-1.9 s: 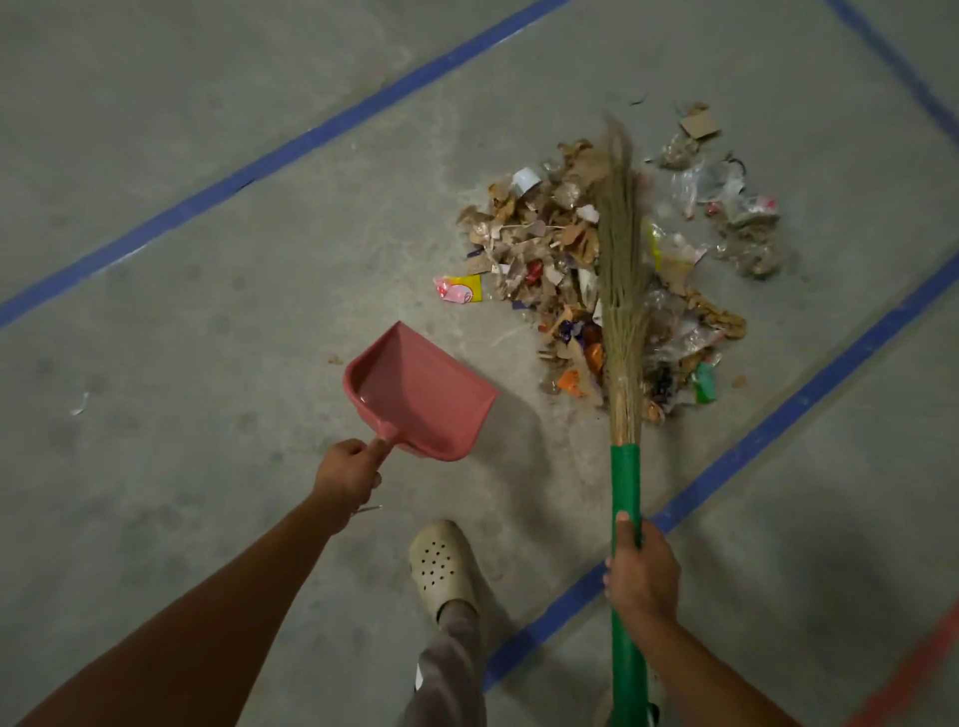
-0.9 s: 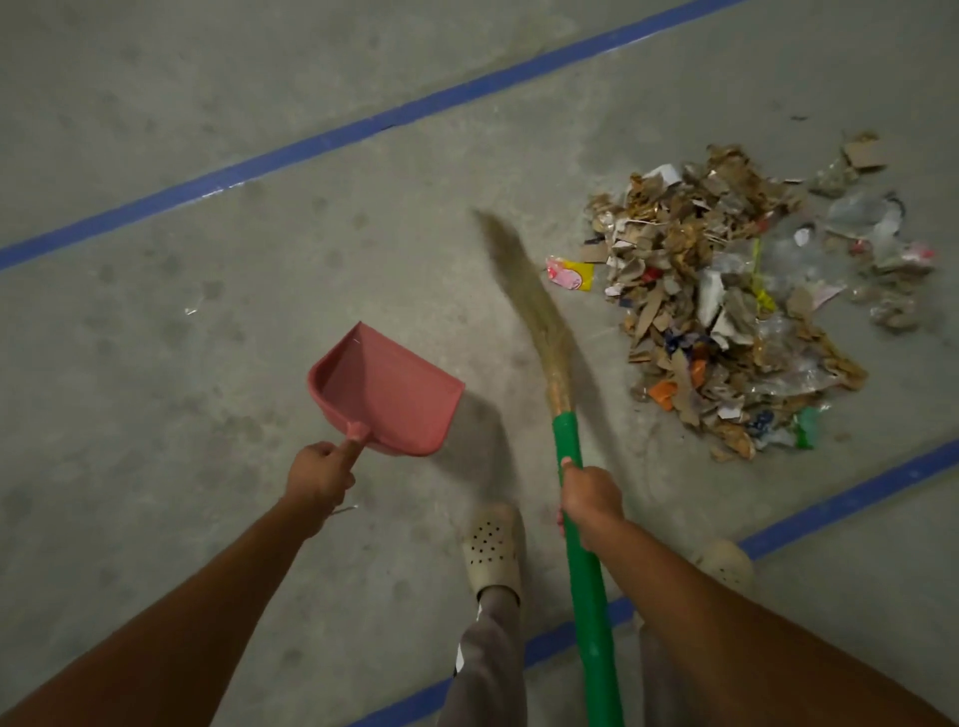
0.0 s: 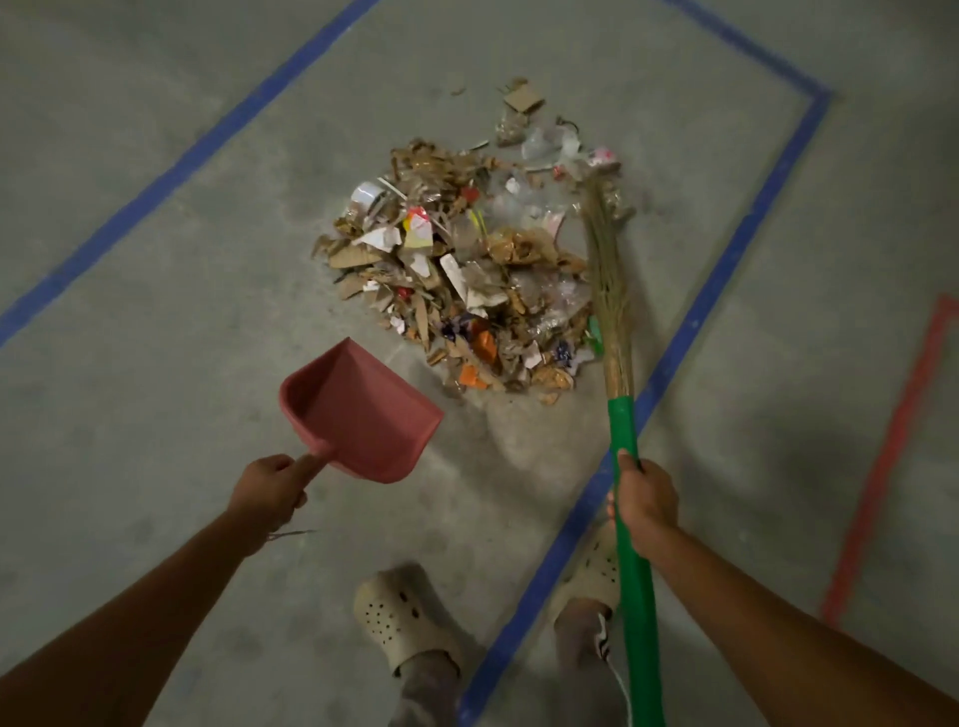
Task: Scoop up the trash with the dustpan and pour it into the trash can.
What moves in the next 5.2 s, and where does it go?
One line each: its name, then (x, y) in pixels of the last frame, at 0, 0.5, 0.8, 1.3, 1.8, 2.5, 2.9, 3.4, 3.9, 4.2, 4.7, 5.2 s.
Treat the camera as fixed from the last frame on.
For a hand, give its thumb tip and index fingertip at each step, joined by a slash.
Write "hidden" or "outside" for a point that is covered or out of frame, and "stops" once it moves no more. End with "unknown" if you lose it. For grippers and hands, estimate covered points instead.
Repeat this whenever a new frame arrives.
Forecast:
red plastic dustpan: (360, 414) (439, 397) (481, 365) (479, 357) (491, 344) (549, 322) (631, 365) hidden hidden hidden hidden hidden
straw broom with green handle: (622, 420) (632, 397) (594, 385) (618, 377) (564, 353) (629, 353) (809, 431) hidden hidden hidden hidden outside
bunch of paper scraps and plastic wrappers: (509, 307) (509, 307) (494, 298) (493, 299) (474, 289) (520, 264) (576, 251) (682, 254) outside outside outside outside
left hand: (326, 441)/(304, 485) (407, 411)/(383, 439) (465, 367)/(443, 395) (466, 368)/(447, 398) (478, 346)/(463, 370) (546, 325)/(515, 371) (615, 368)/(536, 455) unknown
right hand: (629, 453)/(614, 484) (632, 399)/(628, 429) (592, 390)/(601, 412) (629, 401)/(631, 421) (569, 366)/(575, 387) (648, 375)/(655, 402) (854, 510)/(859, 603) unknown

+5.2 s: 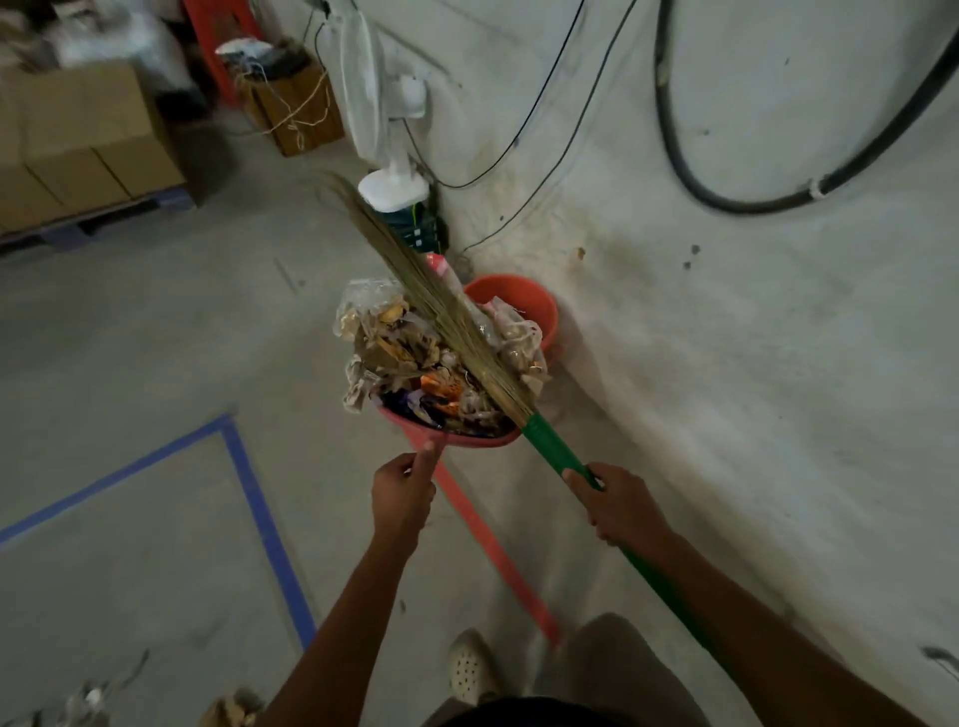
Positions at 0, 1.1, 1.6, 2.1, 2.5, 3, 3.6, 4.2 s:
red plastic dustpan: (450, 414) (501, 313) (498, 314) (495, 284) (505, 263) (483, 276) (312, 461) (187, 717)
straw broom with green handle: (533, 427) (546, 311) (547, 315) (565, 272) (591, 276) (587, 290) (486, 395) (403, 544)
bunch of paper scraps and plastic wrappers: (435, 352) (485, 315) (491, 322) (498, 325) stops
left hand: (433, 435)/(427, 486) (499, 310)/(498, 326) (502, 309)/(503, 310) (496, 262)/(489, 276) (505, 274)/(502, 268) (481, 288)/(483, 315) (332, 496)/(343, 525) outside
right hand: (566, 472)/(572, 486) (559, 320)/(568, 333) (556, 322)/(563, 327) (577, 279)/(585, 285) (601, 284)/(613, 299) (594, 299)/(606, 317) (498, 404)/(521, 434) (429, 562)/(443, 571)

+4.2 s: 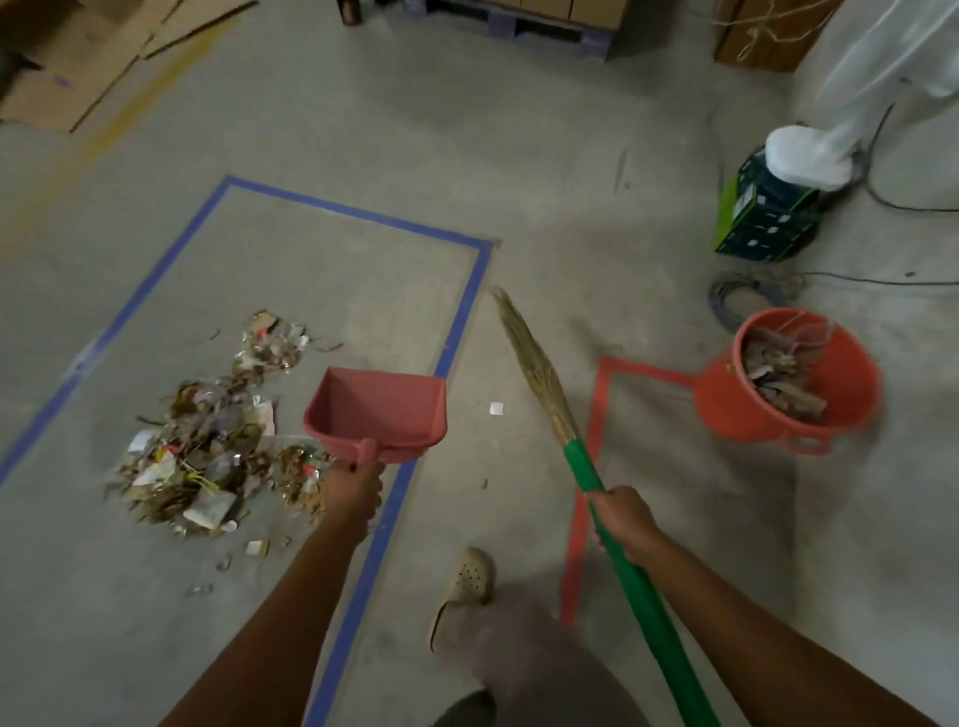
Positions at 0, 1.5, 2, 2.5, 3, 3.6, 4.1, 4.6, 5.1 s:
red plastic dustpan: (376, 415) (383, 507) (309, 521) (244, 557) (183, 584) (156, 614) (137, 682) (67, 694) outside
straw broom with green handle: (581, 465) (513, 623) (407, 571) (382, 549) (276, 566) (311, 612) (261, 679) (201, 643) (171, 702)
left hand: (375, 443)/(379, 475) (372, 519)/(364, 539) (301, 541)/(299, 565) (235, 587)/(236, 612) (173, 620)/(175, 646) (143, 652)/(140, 676) (125, 714)/outside outside outside
right hand: (589, 499)/(592, 518) (497, 629)/(497, 639) (406, 596)/(414, 599) (379, 565)/(385, 571) (278, 592)/(294, 582) (304, 640)/(315, 646) (258, 702)/(266, 706) (197, 681)/(214, 673) outside

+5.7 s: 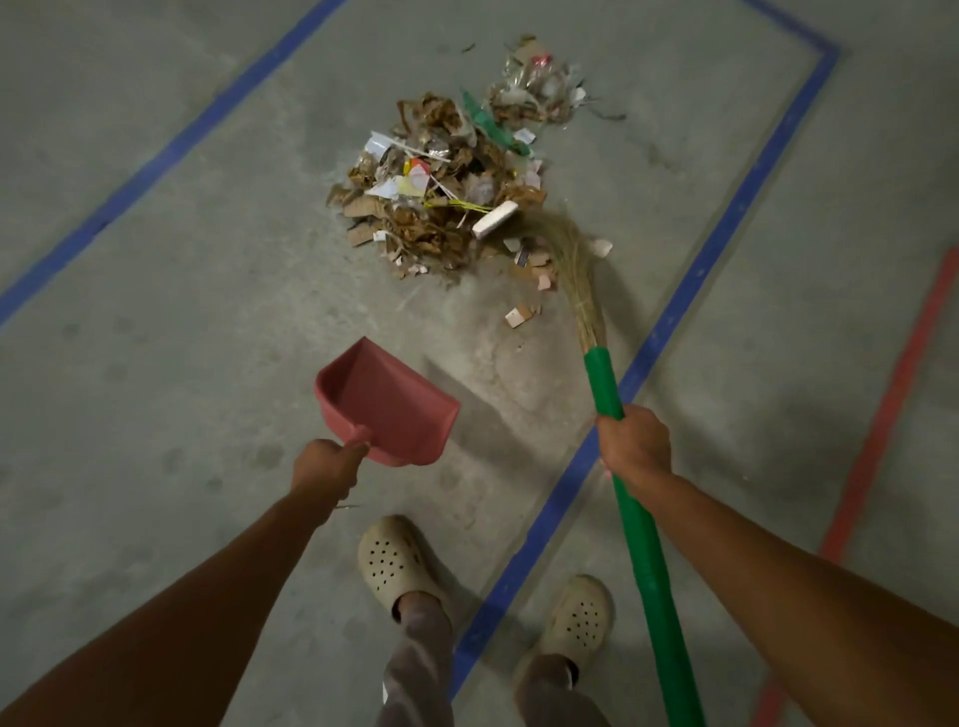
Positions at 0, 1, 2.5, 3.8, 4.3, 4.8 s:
red plastic dustpan: (387, 405) (398, 311) (356, 191) (414, 154) (498, 65) hidden
straw broom with green handle: (605, 390) (556, 388) (460, 244) (502, 198) (741, 178) hidden
bunch of cardboard and paper scraps: (435, 187) (435, 187) (416, 185) (419, 138) (473, 79) outside
left hand: (370, 428)/(357, 471) (376, 331)/(357, 375) (338, 188)/(305, 211) (412, 155)/(393, 199) (478, 68)/(415, 188) unknown
right hand: (603, 419)/(603, 428) (548, 409)/(546, 425) (459, 262)/(462, 280) (512, 220)/(513, 253) (789, 283)/(792, 373) unknown

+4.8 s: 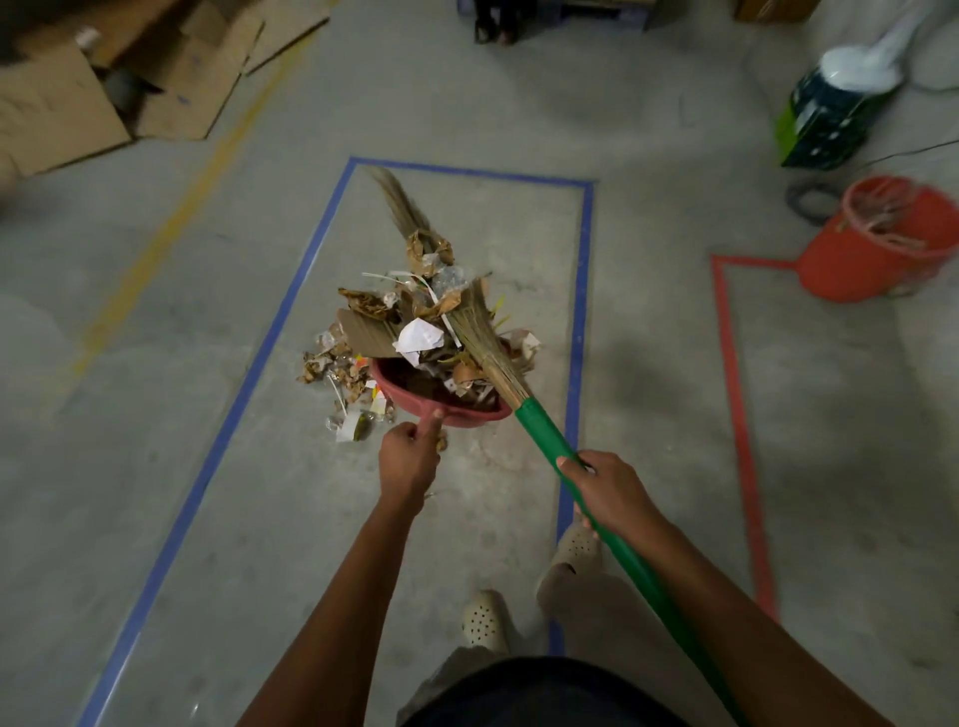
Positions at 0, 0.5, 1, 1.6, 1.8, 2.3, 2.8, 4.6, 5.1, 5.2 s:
red plastic dustpan: (441, 388) (568, 364) (802, 291) (958, 137) outside outside outside outside outside outside
straw broom with green handle: (539, 423) (687, 404) (922, 343) outside outside outside outside outside outside outside
bunch of cardboard and paper scraps: (427, 330) (559, 298) (805, 226) outside outside outside outside (916, 223) stops
left hand: (437, 402)/(433, 446) (565, 390)/(552, 437) (797, 313)/(774, 356) (940, 152)/(906, 180) outside/(941, 146) outside outside/(957, 162) outside outside outside
right hand: (562, 457)/(566, 482) (719, 451)/(718, 469) outside/(953, 413) outside outside outside outside outside outside outside

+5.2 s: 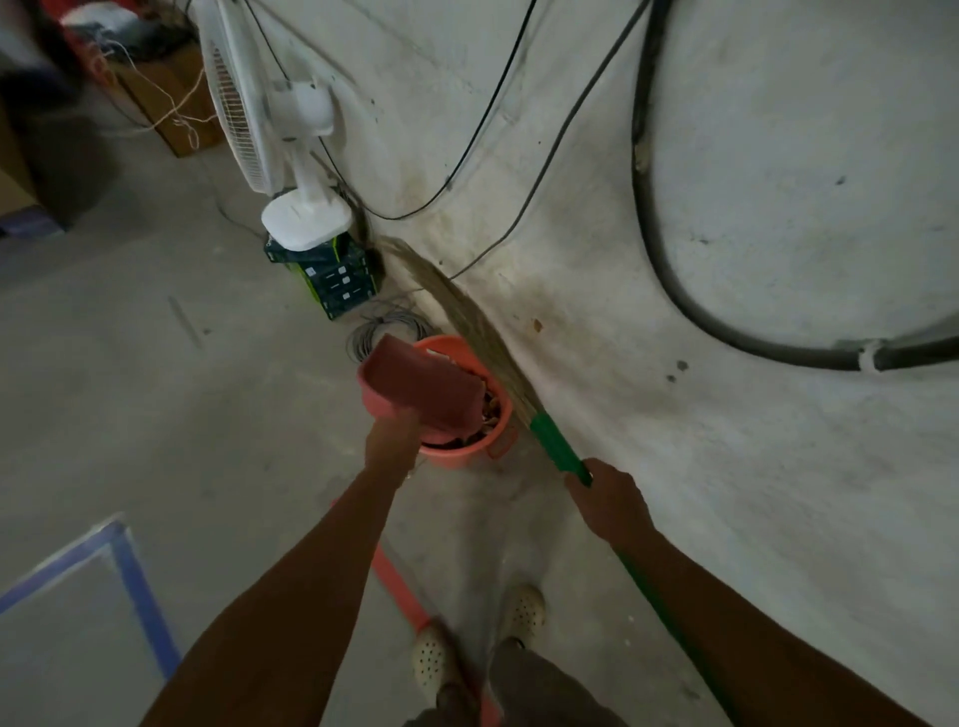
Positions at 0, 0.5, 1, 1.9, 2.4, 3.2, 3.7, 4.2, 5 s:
red plastic dustpan: (423, 390) (323, 475) outside hidden hidden hidden outside outside outside
straw broom with green handle: (547, 435) (519, 486) (497, 686) outside hidden outside outside outside outside
left hand: (414, 414)/(418, 437) (346, 568)/(342, 579) outside unknown
right hand: (565, 473)/(574, 480) (542, 554)/(549, 540) outside outside unknown

